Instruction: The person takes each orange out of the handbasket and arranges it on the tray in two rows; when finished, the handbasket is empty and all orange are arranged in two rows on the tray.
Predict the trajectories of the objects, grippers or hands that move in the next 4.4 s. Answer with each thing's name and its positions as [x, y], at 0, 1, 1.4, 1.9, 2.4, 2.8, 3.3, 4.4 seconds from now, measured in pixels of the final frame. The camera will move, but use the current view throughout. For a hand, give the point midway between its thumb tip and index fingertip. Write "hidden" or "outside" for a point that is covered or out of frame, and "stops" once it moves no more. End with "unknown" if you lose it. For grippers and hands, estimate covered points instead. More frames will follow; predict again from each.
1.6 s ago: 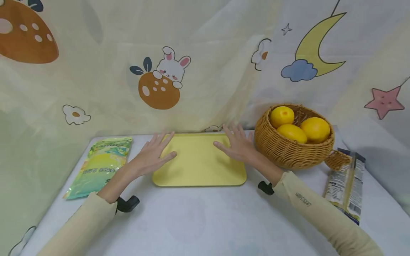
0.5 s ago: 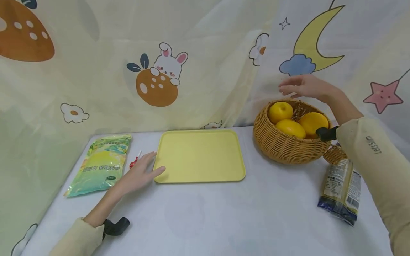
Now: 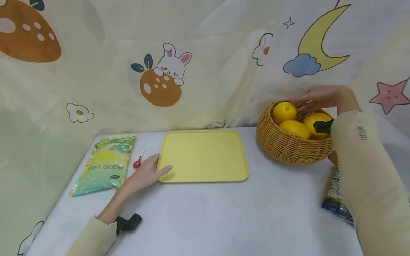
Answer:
yellow orange: [284, 113] [285, 113] [287, 110] [270, 106] [218, 146] [190, 134] [173, 131] [169, 133]
right hand: [294, 103] [283, 106] [287, 104] [267, 101] [214, 140] [188, 130] [169, 128] [166, 129]

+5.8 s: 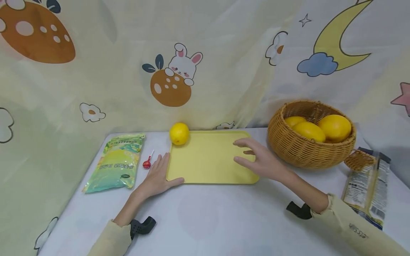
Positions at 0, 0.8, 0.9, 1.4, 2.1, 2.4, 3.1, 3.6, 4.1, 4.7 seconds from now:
yellow orange: [309, 133] [309, 133] [309, 133] [309, 133] [309, 133] [309, 133] [309, 132] [309, 132] [305, 120] [289, 103]
right hand: [235, 152] [253, 144] [260, 141] [302, 100] [296, 121] [295, 122] [298, 129] [296, 130] [295, 115] [287, 92]

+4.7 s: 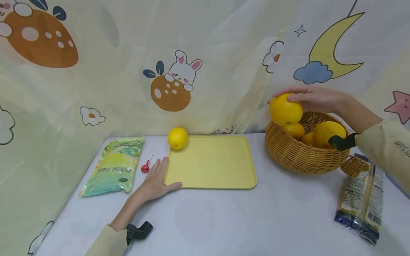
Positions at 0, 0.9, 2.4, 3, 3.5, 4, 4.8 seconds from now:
yellow orange: [286, 110] [231, 125] [197, 139] stops
right hand: [283, 98] [225, 116] [195, 134] [200, 134] [236, 150] [257, 150] [273, 146]

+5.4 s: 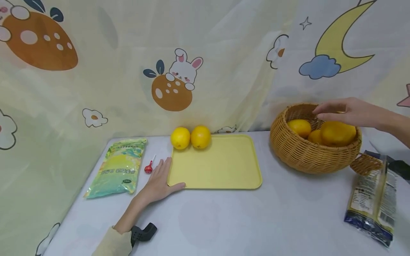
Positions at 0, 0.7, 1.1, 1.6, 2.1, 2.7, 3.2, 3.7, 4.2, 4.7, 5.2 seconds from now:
yellow orange: [338, 133] [338, 133] [338, 133] [336, 132] [326, 132] [314, 132] [313, 132] [313, 132] [308, 115] [291, 101] [258, 116]
right hand: [318, 115] [317, 114] [319, 119] [318, 119] [313, 127] [307, 128] [307, 129] [307, 129] [306, 110] [294, 93] [261, 107]

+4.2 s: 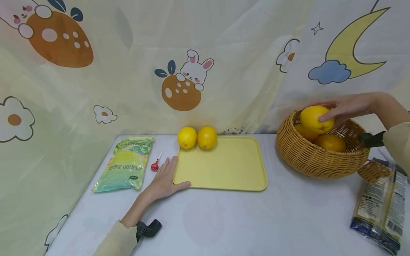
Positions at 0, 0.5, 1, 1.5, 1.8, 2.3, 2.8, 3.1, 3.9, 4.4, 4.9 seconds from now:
yellow orange: [316, 119] [300, 105] [266, 118] [239, 130] [232, 131] [228, 135] stops
right hand: [315, 114] [303, 97] [269, 109] [241, 124] [234, 124] [230, 130] [229, 130] [230, 132] [231, 132] [235, 128] [238, 121]

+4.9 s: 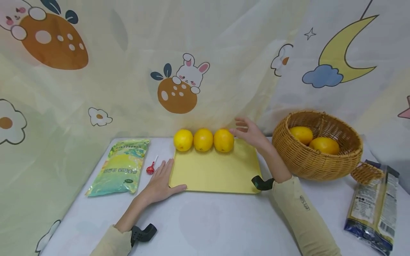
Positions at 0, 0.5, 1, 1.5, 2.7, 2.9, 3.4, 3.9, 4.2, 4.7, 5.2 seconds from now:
right hand: [234, 124] [237, 123] [260, 98] [307, 106] [300, 128] [301, 128] [301, 129] [300, 129] [300, 129] [301, 130] [302, 132]

